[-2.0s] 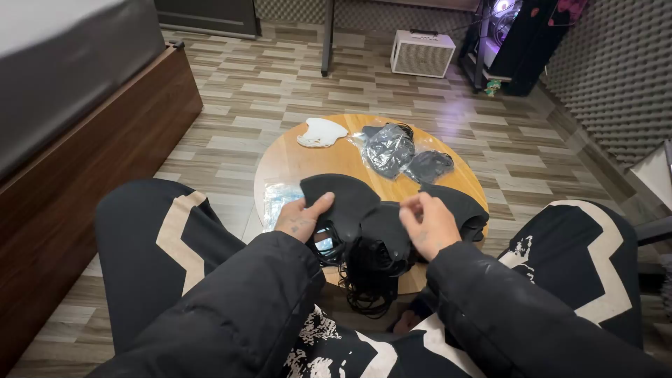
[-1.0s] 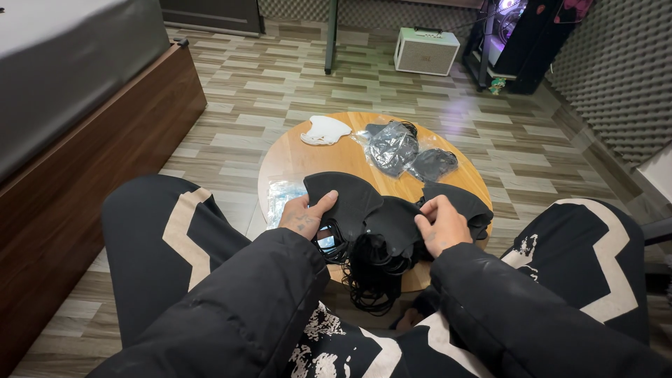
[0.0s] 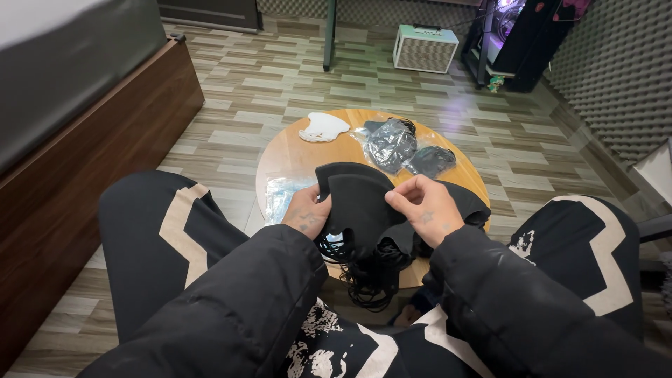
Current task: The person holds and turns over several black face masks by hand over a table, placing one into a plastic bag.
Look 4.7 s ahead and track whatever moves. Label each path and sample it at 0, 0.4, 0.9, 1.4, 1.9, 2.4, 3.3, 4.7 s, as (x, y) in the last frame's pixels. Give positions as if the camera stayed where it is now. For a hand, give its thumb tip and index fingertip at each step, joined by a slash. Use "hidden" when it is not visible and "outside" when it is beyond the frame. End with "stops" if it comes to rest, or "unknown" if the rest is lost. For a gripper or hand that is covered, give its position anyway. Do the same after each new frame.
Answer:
stack of black face masks: (341, 192) (358, 208) (366, 214) (364, 210) (365, 211) (374, 208) (374, 208) (347, 197)
left hand: (347, 184)/(345, 193) (356, 189)/(353, 193) (355, 189)/(352, 185) (335, 166)/(345, 163) (336, 165)/(349, 167) (359, 177)/(360, 187) (370, 194)/(368, 202) (344, 193)/(335, 196)
right hand: (386, 198)/(395, 197) (387, 197)/(396, 196) (381, 194)/(382, 198) (383, 192)/(376, 202) (380, 192)/(372, 205) (384, 185)/(382, 197) (387, 180)/(380, 186) (412, 208)/(415, 202)

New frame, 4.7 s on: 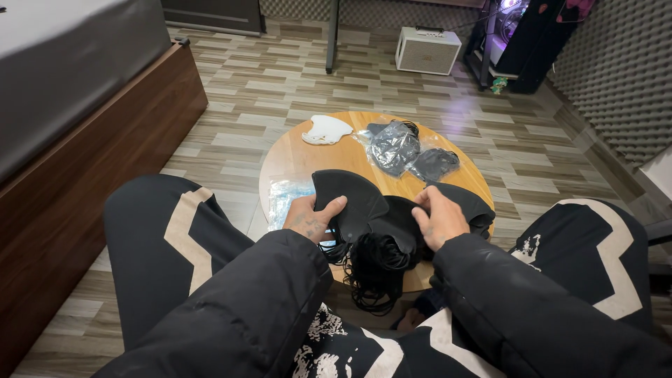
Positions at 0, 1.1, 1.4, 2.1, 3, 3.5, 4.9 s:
stack of black face masks: (350, 201) (344, 192) (358, 203) (370, 207) (372, 213) (383, 200) (412, 200)
black face mask: (399, 219) (363, 208) hidden hidden hidden hidden hidden
clear plastic bag: (288, 202) (288, 202) (288, 202) (288, 202) (288, 202) (288, 202) (313, 212)
left hand: (347, 197)/(338, 200) (346, 190)/(344, 201) (362, 200)/(355, 211) (363, 194)/(360, 202) (341, 172)/(353, 180) (369, 202)/(365, 198) (289, 202)/(281, 197)
right hand: (415, 211)/(419, 205) (387, 196)/(392, 194) (388, 194)/(394, 194) (390, 185)/(388, 187) (389, 191)/(386, 206) (383, 190)/(390, 196) (414, 187)/(421, 192)

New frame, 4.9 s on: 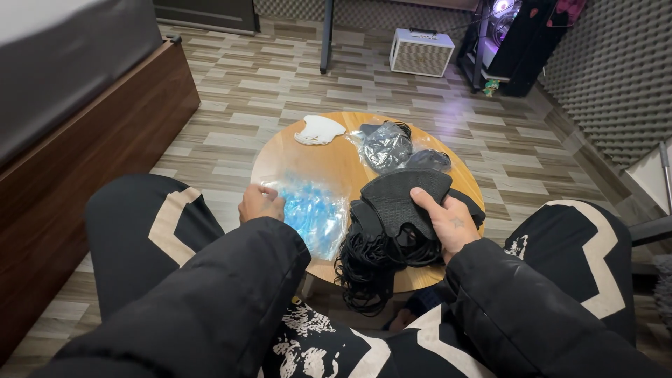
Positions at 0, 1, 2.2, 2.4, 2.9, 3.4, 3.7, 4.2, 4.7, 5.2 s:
stack of black face masks: (404, 202) (375, 221) (387, 202) (384, 200) (380, 211) (388, 205) (383, 205) (358, 184) (380, 169) (394, 175)
clear plastic bag: (304, 213) (318, 188) (356, 212) (356, 213) (378, 213) (388, 208) (385, 206) (367, 181) (379, 159) (391, 176)
left hand: (281, 203)/(274, 197) (330, 167)/(326, 169) (374, 197)/(369, 184) (375, 190)/(369, 177) (364, 130)/(359, 127) (386, 204)/(378, 198) (385, 202)/(376, 199) (366, 178)/(349, 179) (378, 159)/(357, 172) (370, 177)/(363, 183)
right hand: (406, 188)/(413, 193) (372, 211)/(375, 209) (386, 194)/(387, 187) (385, 195)/(394, 193) (394, 209)/(393, 210) (409, 200)/(419, 186) (404, 205)/(408, 217) (426, 190)/(418, 200) (391, 199)/(386, 203) (436, 187)/(433, 191)

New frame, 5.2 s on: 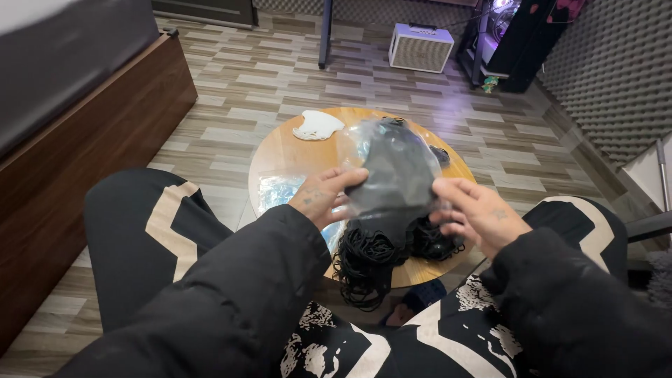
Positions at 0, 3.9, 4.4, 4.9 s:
left hand: (369, 172)/(362, 178) (321, 189)/(318, 190) (326, 204)/(329, 202) (329, 208)/(333, 207)
right hand: (434, 183)/(432, 187) (620, 188)/(615, 187) (395, 217)/(406, 192) (400, 226)/(412, 198)

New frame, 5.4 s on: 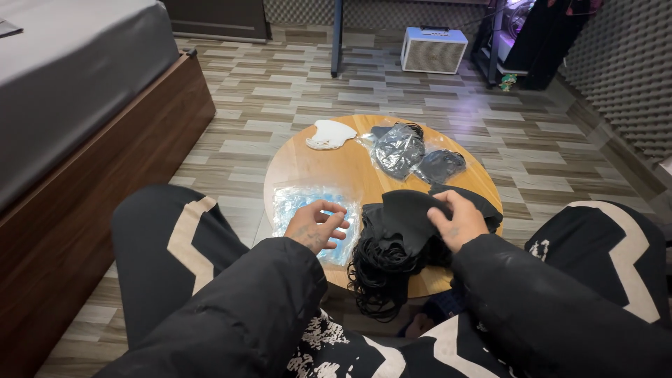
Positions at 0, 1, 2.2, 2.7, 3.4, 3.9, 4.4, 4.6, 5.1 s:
black face mask: (411, 214) (346, 217) (340, 213) (337, 198) (362, 226) (373, 226) (373, 228) (373, 229) (339, 215)
black face mask: hidden (397, 222) (416, 212) (365, 227) hidden hidden hidden hidden hidden
left hand: (341, 216)/(344, 213) (341, 210)/(335, 210) (340, 204)/(329, 202) (345, 200)/(340, 207) (361, 195)/(360, 214) (344, 186)/(348, 184) (345, 185)/(351, 187) (344, 182)/(351, 185) (333, 202)/(323, 212)
right hand: (431, 210)/(433, 199) (412, 236)/(424, 211) (447, 202)/(443, 198) (399, 216)/(393, 210) (392, 211)/(386, 221) (398, 210)/(389, 218) (395, 209)/(384, 216) (395, 208)/(386, 215) (407, 210)/(405, 214)

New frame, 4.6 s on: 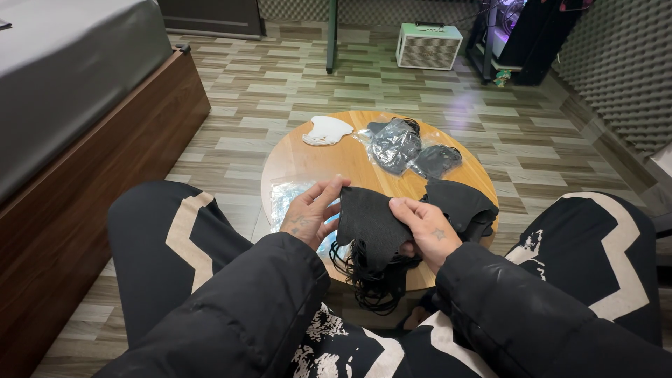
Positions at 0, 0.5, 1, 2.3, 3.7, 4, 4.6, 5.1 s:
black face mask: (370, 224) (336, 211) (334, 209) (338, 193) (371, 228) (373, 231) (372, 222) (349, 210)
black face mask: hidden (390, 218) (390, 218) (358, 229) hidden hidden hidden hidden
left hand: (340, 178)/(348, 181) (330, 198)/(320, 208) (325, 194)/(316, 205) (350, 192)/(344, 201) (347, 187)/(347, 183) (348, 189)/(351, 190) (366, 208)/(364, 219) (343, 199)/(342, 205)
right hand: (392, 202)/(382, 210) (403, 205)/(402, 209) (403, 234)/(417, 202) (372, 208)/(371, 200) (392, 209)/(383, 205) (389, 208)/(378, 207) (395, 191)/(387, 194) (404, 233)/(420, 203)

